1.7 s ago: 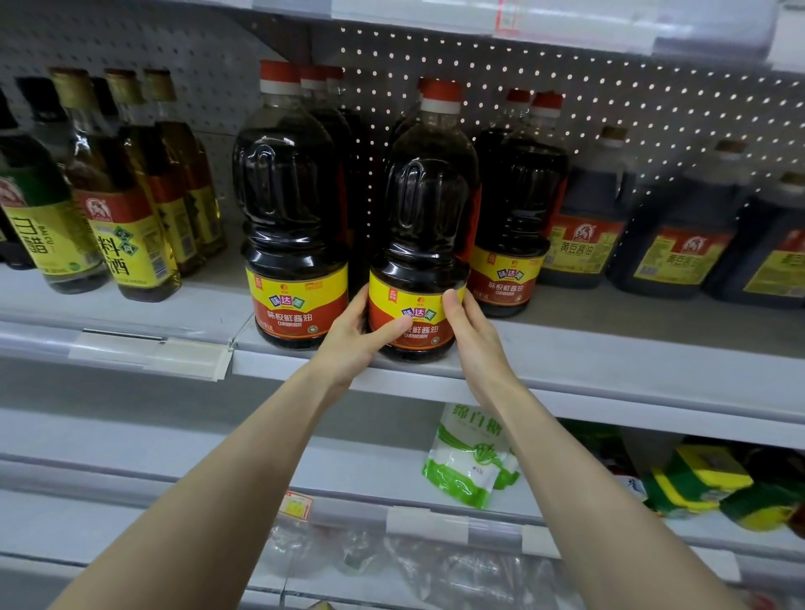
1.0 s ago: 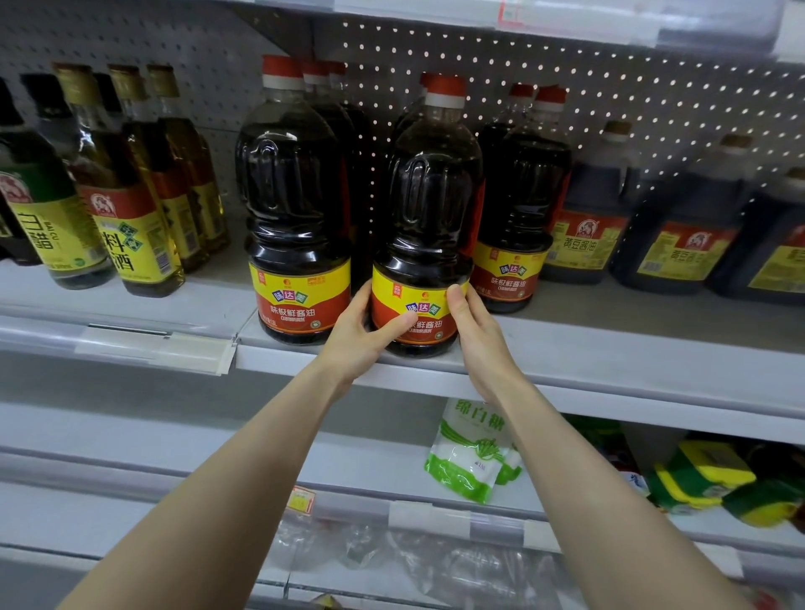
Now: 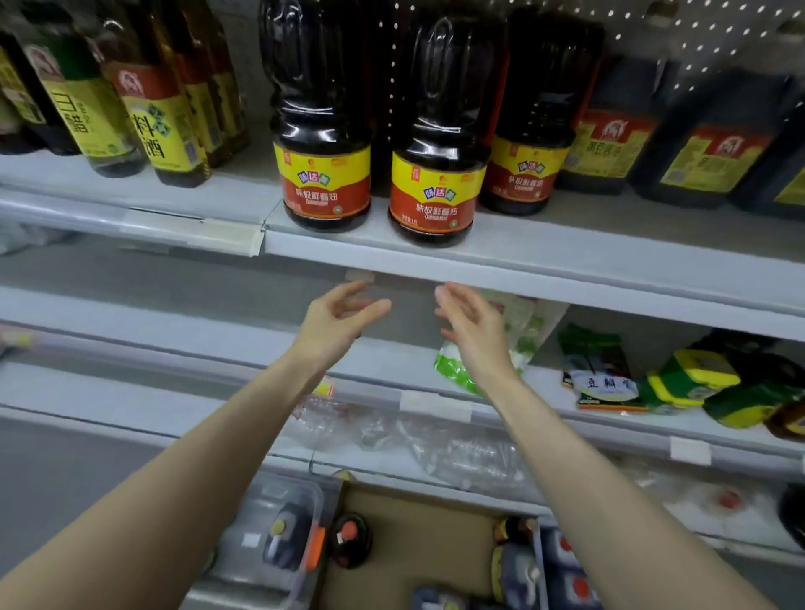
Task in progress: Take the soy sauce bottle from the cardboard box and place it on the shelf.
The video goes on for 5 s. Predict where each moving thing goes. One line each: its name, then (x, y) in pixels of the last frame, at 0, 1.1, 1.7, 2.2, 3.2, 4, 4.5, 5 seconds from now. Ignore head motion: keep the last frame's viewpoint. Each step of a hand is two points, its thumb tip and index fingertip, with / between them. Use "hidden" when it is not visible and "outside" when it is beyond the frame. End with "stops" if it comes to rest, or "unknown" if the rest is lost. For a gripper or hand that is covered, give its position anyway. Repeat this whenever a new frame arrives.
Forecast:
large red-capped soy sauce bottle: (351, 540) (351, 540) (346, 532) (353, 551) (444, 439) (628, 162) (613, 121) (599, 129)
left hand: (388, 302)/(369, 280) (315, 551)/(306, 552) (312, 540)/(308, 538) (317, 541)/(311, 538) (433, 486)/(431, 403) (636, 177)/(625, 104) (620, 133)/(590, 88) (605, 136)/(565, 90)
right hand: (435, 290)/(437, 285) (342, 548)/(350, 557) (334, 525)/(347, 533) (355, 526)/(363, 533) (459, 380)/(456, 386) (725, 35)/(691, 25) (664, 34)/outside (648, 48)/(642, 24)

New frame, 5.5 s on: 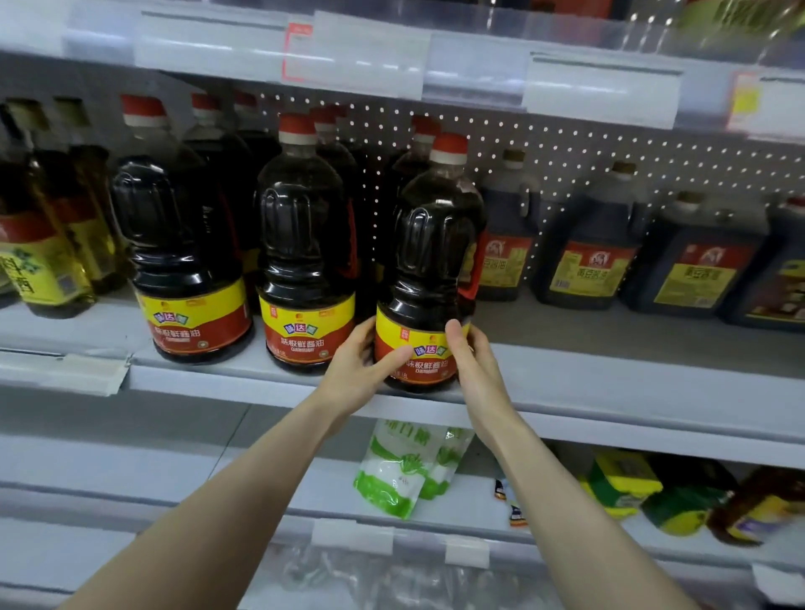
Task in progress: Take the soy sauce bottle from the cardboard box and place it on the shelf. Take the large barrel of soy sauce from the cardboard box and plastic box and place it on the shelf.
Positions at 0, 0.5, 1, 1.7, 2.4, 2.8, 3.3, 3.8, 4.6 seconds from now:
large red-capped soy sauce bottle: (431, 264) (419, 264) (418, 263) (418, 262) (417, 262) (417, 261) (418, 262) (420, 280) (420, 280)
left hand: (409, 350)/(394, 312) (401, 346)/(390, 306) (397, 346)/(376, 313) (393, 340)/(385, 308) (395, 341)/(380, 310) (394, 341)/(377, 312) (396, 341)/(377, 312) (407, 420)/(391, 394) outside
right hand: (445, 324)/(445, 312) (437, 325)/(440, 305) (434, 335)/(441, 323) (432, 333)/(436, 316) (434, 332)/(436, 309) (431, 330)/(431, 308) (433, 329)/(436, 311) (471, 402)/(467, 397) outside

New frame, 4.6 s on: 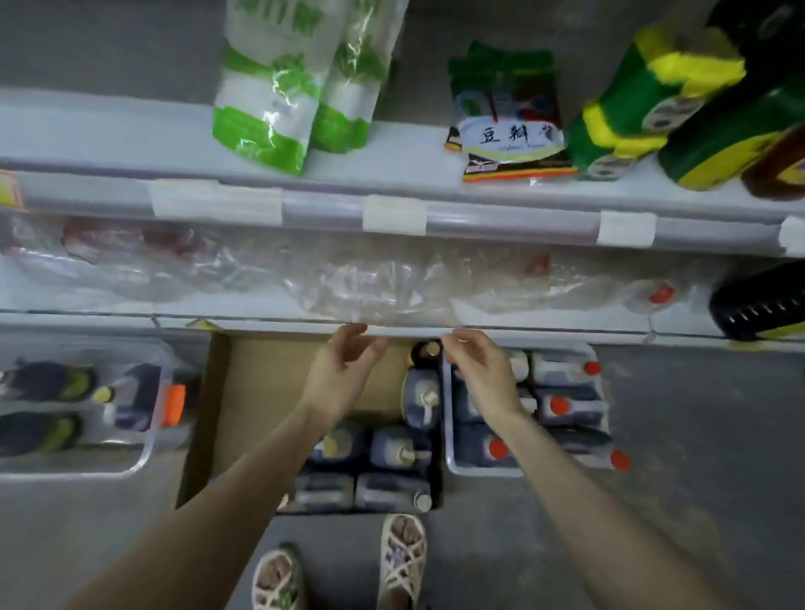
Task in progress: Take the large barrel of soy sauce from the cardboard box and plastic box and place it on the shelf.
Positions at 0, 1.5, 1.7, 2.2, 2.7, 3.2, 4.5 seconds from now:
small glass soy sauce bottle: (425, 353) (429, 334) (479, 278) hidden hidden hidden hidden
left hand: (382, 335)/(370, 322) (384, 333)/(375, 319) (409, 284)/(385, 245) unknown
right hand: (444, 336)/(443, 337) (424, 294)/(427, 301) (473, 155)/(479, 196) unknown

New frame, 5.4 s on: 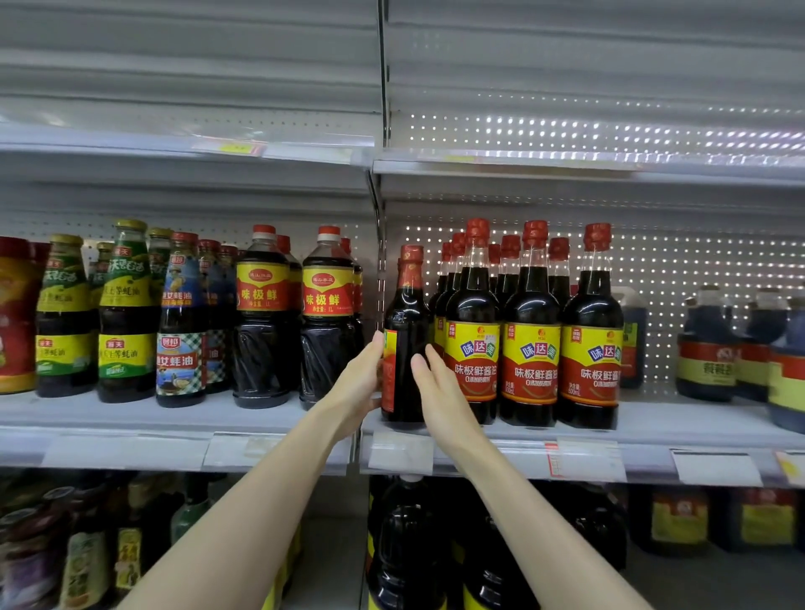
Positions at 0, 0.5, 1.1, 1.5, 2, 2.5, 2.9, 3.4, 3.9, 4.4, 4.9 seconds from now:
left hand: (384, 329)/(411, 342) (381, 339)/(399, 339) (387, 337)/(407, 343) (392, 345)/(394, 342) (393, 350)/(394, 343) (404, 367)/(393, 349) (400, 370)/(391, 349) (399, 369)/(389, 350) (400, 359)/(379, 339) (551, 399)/(505, 376) outside/(785, 592)
right hand: (415, 350)/(427, 337) (422, 338)/(430, 335) (420, 344)/(425, 335) (430, 345)/(429, 336) (430, 346)/(430, 337) (426, 361)/(432, 350) (422, 373)/(430, 353) (422, 375)/(432, 352) (435, 373)/(451, 353) (625, 408)/(611, 394) outside

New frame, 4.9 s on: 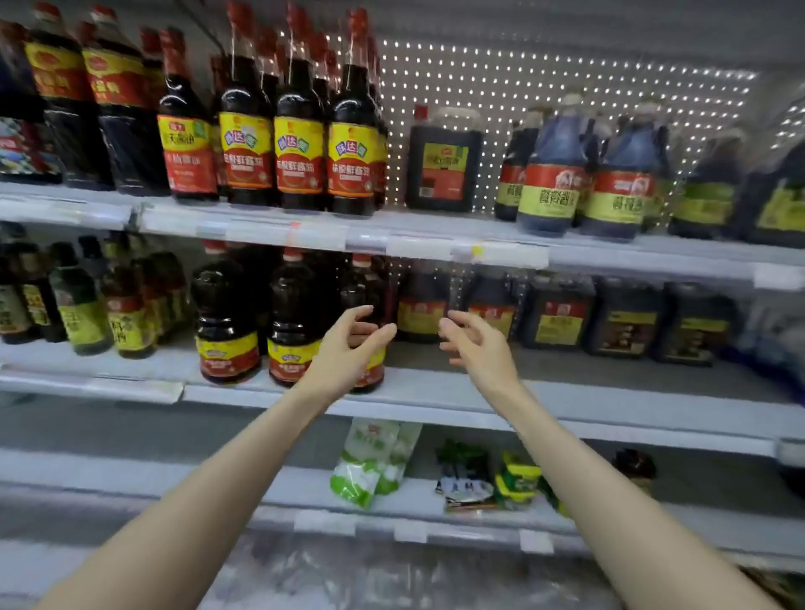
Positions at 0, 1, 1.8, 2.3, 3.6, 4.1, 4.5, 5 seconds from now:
gold-capped soy sauce jug: hidden outside outside outside (439, 446) (443, 375) (461, 344) (441, 330)
left hand: (391, 322)/(376, 302) outside outside outside (442, 479)/(429, 404) (447, 398)/(426, 344) (462, 360)/(438, 322) (444, 344)/(422, 311)
right hand: (443, 318)/(443, 309) outside outside outside (450, 355)/(470, 396) (447, 326)/(452, 311) (458, 306)/(462, 294) (437, 297)/(440, 286)

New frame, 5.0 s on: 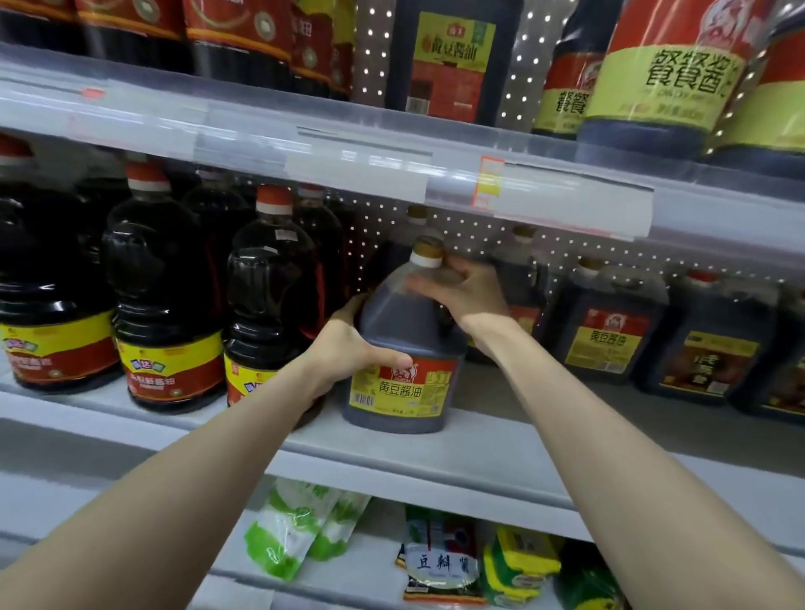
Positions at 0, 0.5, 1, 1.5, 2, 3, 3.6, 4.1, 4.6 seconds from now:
gold-capped soy sauce jug: (407, 342) (404, 343) (404, 340) (406, 319) (403, 306) (401, 307) (390, 312) hidden hidden
left hand: (412, 365)/(386, 302) (378, 353)/(373, 334) (368, 349)/(371, 335) (369, 320)/(363, 305) (368, 308)/(354, 293) (366, 319)/(354, 301) (356, 473)/(351, 436) outside outside
right hand: (407, 281)/(418, 262) (421, 326)/(456, 301) (430, 341)/(451, 322) (423, 317)/(451, 301) (426, 311)/(453, 295) (423, 324)/(447, 307) (423, 444)/(430, 428) outside outside

